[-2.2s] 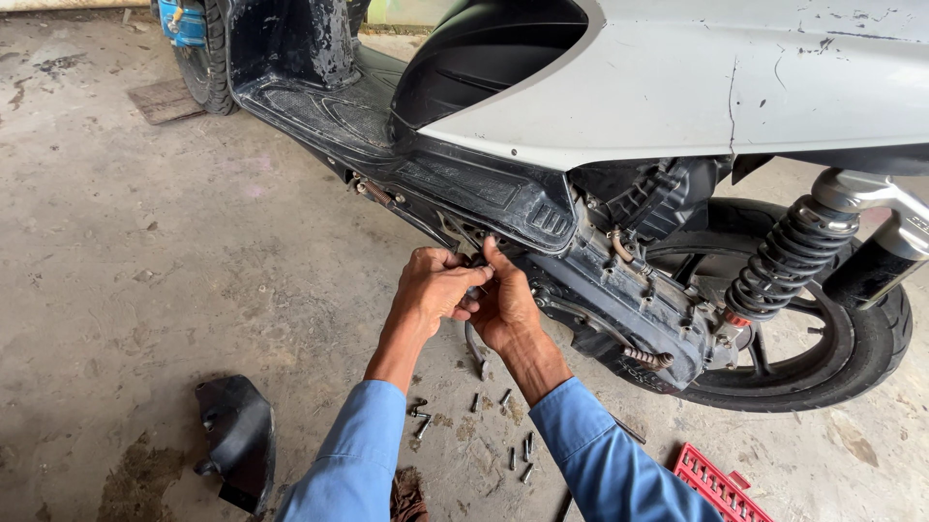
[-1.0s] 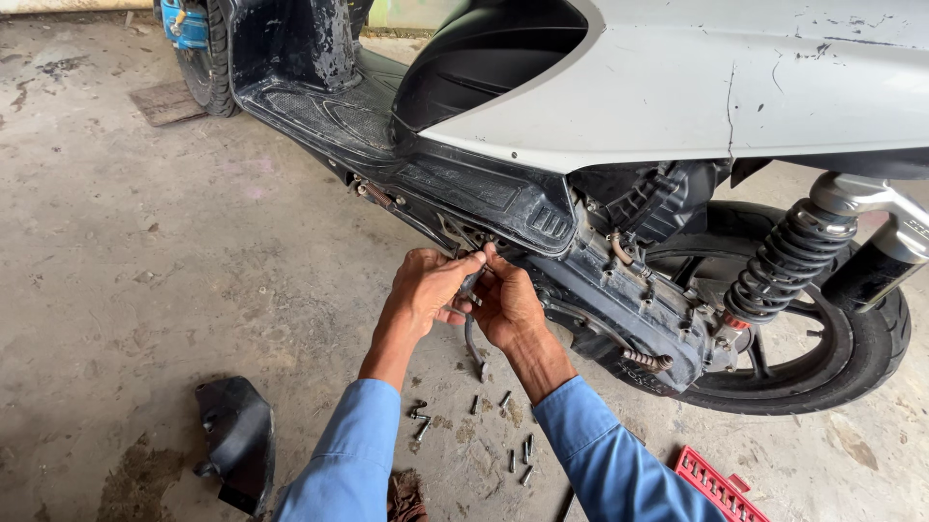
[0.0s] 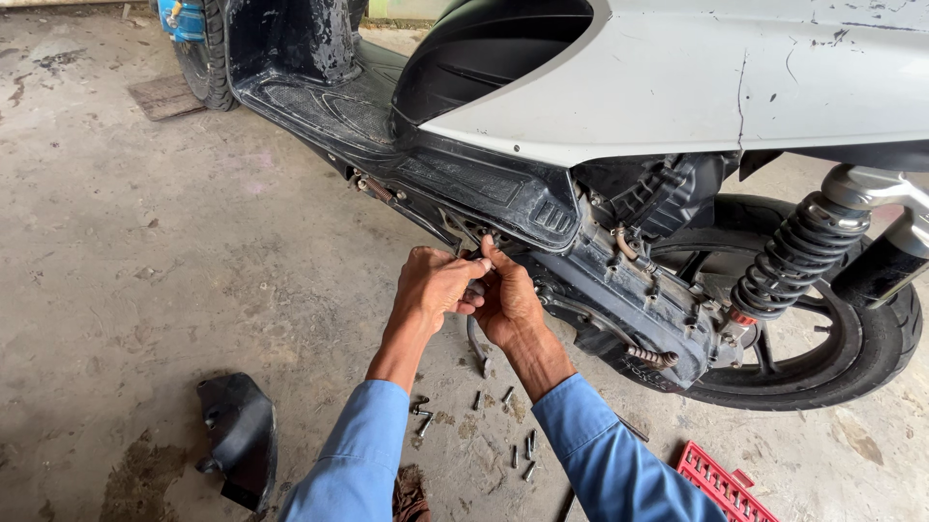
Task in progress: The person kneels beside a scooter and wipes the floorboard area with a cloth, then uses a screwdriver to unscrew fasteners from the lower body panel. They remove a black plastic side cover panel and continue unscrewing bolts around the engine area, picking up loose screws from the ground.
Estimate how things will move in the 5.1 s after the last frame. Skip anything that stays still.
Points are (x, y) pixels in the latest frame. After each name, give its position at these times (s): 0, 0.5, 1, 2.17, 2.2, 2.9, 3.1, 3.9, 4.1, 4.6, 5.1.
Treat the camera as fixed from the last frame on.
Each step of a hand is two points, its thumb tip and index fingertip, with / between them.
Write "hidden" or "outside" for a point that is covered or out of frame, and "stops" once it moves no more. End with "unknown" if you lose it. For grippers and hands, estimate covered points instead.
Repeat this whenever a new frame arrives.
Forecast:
black-handled screwdriver: (476, 273) (479, 260) (478, 257) (476, 298) (477, 301) (459, 451) (458, 467) stops
black plastic cover panel: (241, 436) (241, 436) (241, 436) (241, 436) (241, 436) (241, 436) (240, 446) (242, 439) (252, 429) (430, 336) (471, 348)
brown cloth rag: (409, 494) (409, 494) (409, 494) (409, 494) (409, 494) (409, 494) (409, 494) (414, 503) (453, 449) (539, 338) (656, 320)
left hand: (485, 261)/(477, 278) (488, 262)/(464, 263) (489, 267)/(464, 286) (473, 326)/(456, 333) (472, 329)/(454, 336) (327, 355)/(311, 356) (266, 370)/(239, 374) (262, 434)/(182, 431) (265, 424)/(240, 415) (398, 346)/(405, 317) (411, 346)/(428, 313)
right hand: (489, 238)/(478, 262) (498, 240)/(481, 246) (496, 241)/(508, 234) (481, 293)/(488, 258) (481, 296)/(487, 261) (444, 436)/(457, 399) (446, 454)/(455, 415) outside (399, 493)/(392, 481) (442, 332)/(444, 330) (549, 309)/(517, 299)

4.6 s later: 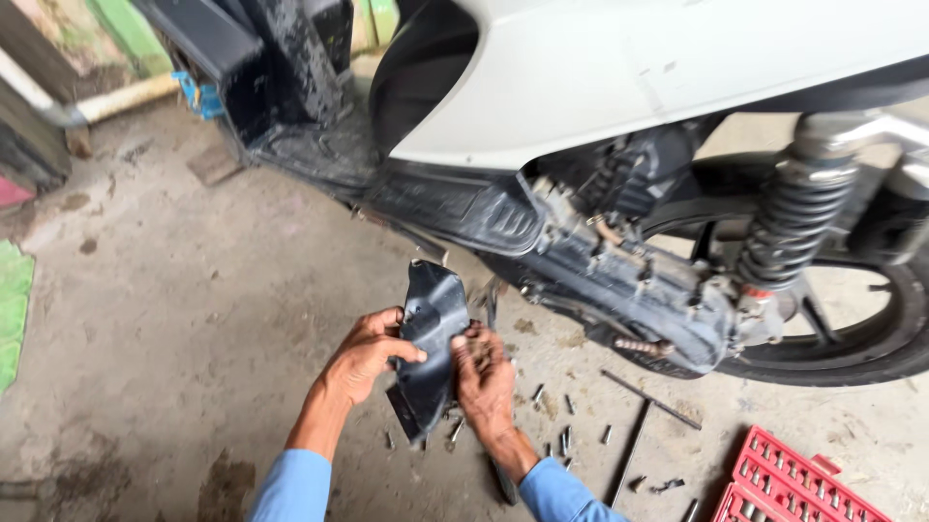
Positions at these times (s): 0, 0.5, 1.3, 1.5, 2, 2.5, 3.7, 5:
black plastic cover panel: (430, 348) (458, 358) (468, 450) (471, 416) (433, 330) (480, 364) (493, 439) (385, 373)
brown cloth rag: (476, 348) (563, 320) (574, 331) (536, 339) (486, 399) (531, 359) (530, 368) (456, 444)
left hand: (415, 358)/(423, 329) (417, 359)/(435, 325) (470, 398)/(475, 352) (471, 390)/(451, 377) (419, 367)/(416, 348) (462, 380)/(462, 349) (434, 347)/(489, 369) (306, 309)/(352, 316)
right hand: (454, 340)/(460, 336) (542, 306)/(514, 300) (468, 368)/(463, 314) (485, 361)/(493, 304) (443, 414)/(462, 359) (495, 363)/(508, 330) (516, 340)/(497, 329) (425, 478)/(410, 459)

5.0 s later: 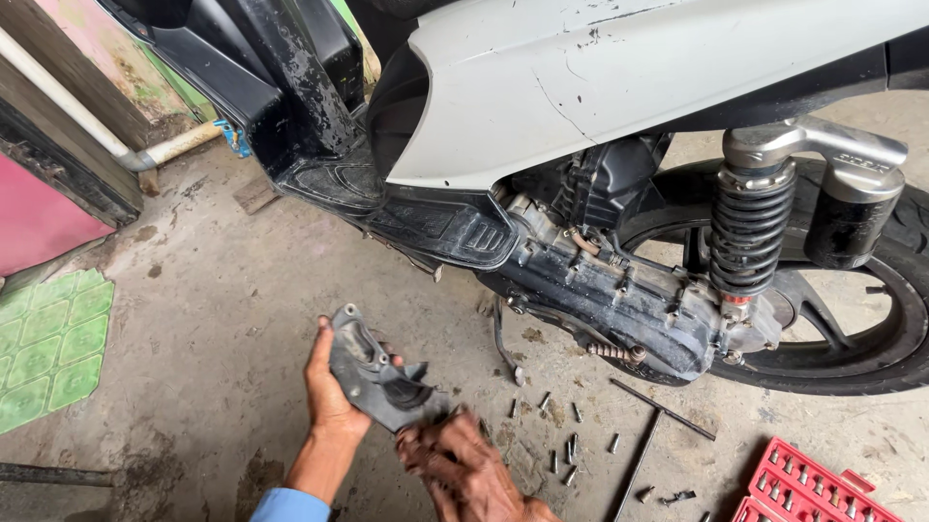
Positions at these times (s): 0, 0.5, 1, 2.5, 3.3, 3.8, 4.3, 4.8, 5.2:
black plastic cover panel: (377, 377) (385, 388) (425, 337) (506, 288) (473, 316) (474, 311) stops
brown cloth rag: (440, 442) (426, 486) (438, 499) hidden hidden hidden hidden hidden hidden
left hand: (320, 321)/(362, 327) (314, 329)/(349, 338) (340, 294)/(391, 307) (461, 328)/(461, 326) (446, 346)/(448, 345) (455, 344)/(463, 338) (459, 330)/(463, 321) (459, 335)/(463, 329) (454, 329)/(459, 322)
right hand: (423, 475)/(407, 457) (402, 485)/(394, 471) (467, 379)/(498, 333) (562, 249)/(580, 272) (501, 275)/(522, 288) (527, 279)/(539, 260) (530, 278)/(537, 253) (530, 275)/(538, 249) (528, 283)/(528, 218)

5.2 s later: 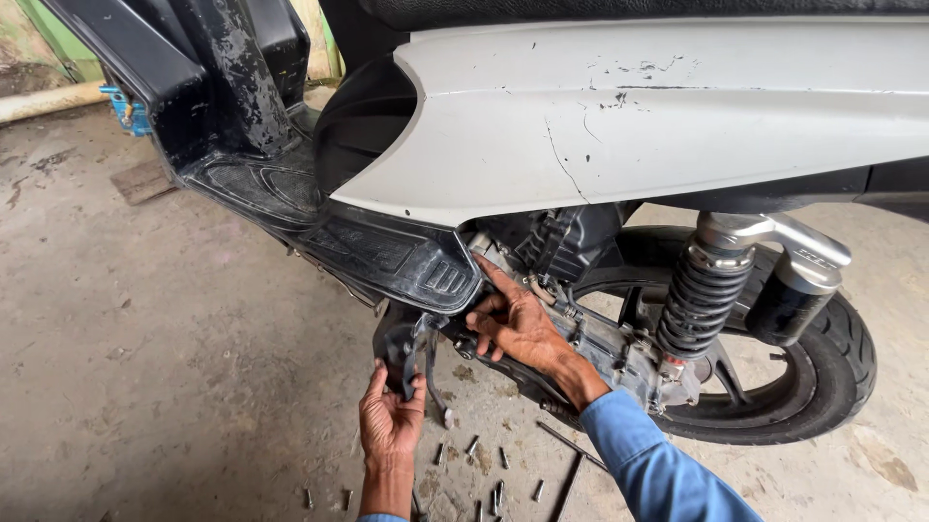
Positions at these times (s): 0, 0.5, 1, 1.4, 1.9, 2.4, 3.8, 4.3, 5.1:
black plastic cover panel: (405, 342) (445, 389) (586, 285) (545, 244) (524, 237) (519, 239) (512, 238) (501, 241) (508, 239)
left hand: (380, 365)/(387, 357) (384, 391)/(386, 389) (470, 310)/(472, 315) (452, 302)/(453, 293) (466, 291)/(454, 284) (443, 297)/(425, 272) (411, 278)/(415, 266) (422, 302)/(416, 285) (449, 306)/(422, 283)
right hand: (474, 325)/(477, 256) (478, 341)/(482, 346) (657, 309)/(674, 262) (593, 283)/(621, 247) (550, 243)/(567, 210) (546, 258)/(544, 202) (522, 228)/(525, 218) (522, 239)/(511, 220) (531, 253)/(525, 216)

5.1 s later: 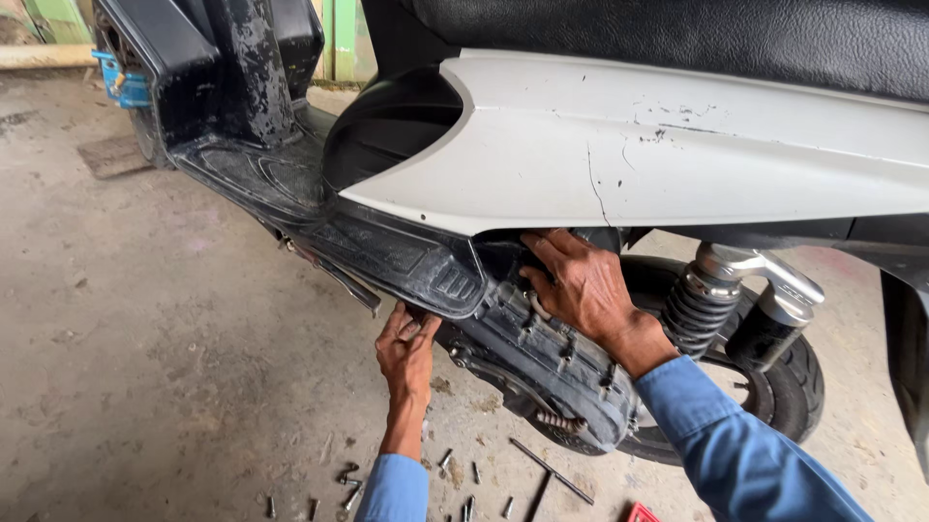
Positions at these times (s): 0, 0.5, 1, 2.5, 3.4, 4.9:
black-handled screwdriver: hidden hidden hidden outside outside (434, 444)
long silver screw: (353, 494) (353, 494) (353, 494) (353, 494) (353, 495) (427, 357)
left hand: (436, 317)/(409, 292) (415, 309)/(403, 299) (415, 304)/(395, 282) (336, 424)/(338, 423) (348, 498)/(334, 490) (414, 364)/(420, 361)
right hand: (529, 271)/(528, 235) (519, 249)/(528, 233) (516, 231)/(524, 232) outside/(401, 520) outside (438, 462)/(443, 450)

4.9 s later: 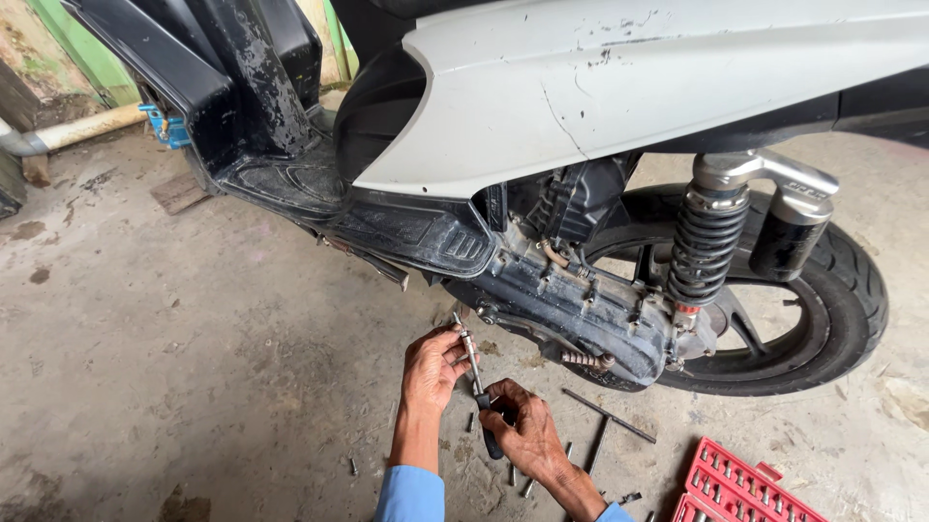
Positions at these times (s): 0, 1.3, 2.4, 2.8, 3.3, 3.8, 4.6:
black-handled screwdriver: (482, 400) (478, 355) (474, 382) (478, 386) (482, 390) (492, 399) (477, 395)
black plastic cover panel: (493, 206) (493, 206) (493, 206) (493, 206) (493, 206) (472, 215) (467, 200)
long silver screw: (457, 320) (494, 278) (471, 302) (472, 304) (481, 309) (489, 313) (475, 314)
left hand: (455, 330)/(460, 327) (490, 287)/(494, 292) (462, 314)/(464, 319) (455, 322)/(457, 322) (454, 239)/(438, 217) (437, 215)/(461, 182) (480, 233)/(500, 207)
right hand: (487, 415)/(492, 405) (480, 364)/(478, 357) (465, 350)/(473, 312) (472, 349)/(478, 315) (474, 359)/(477, 323) (484, 365)/(486, 328) (471, 366)/(473, 330)

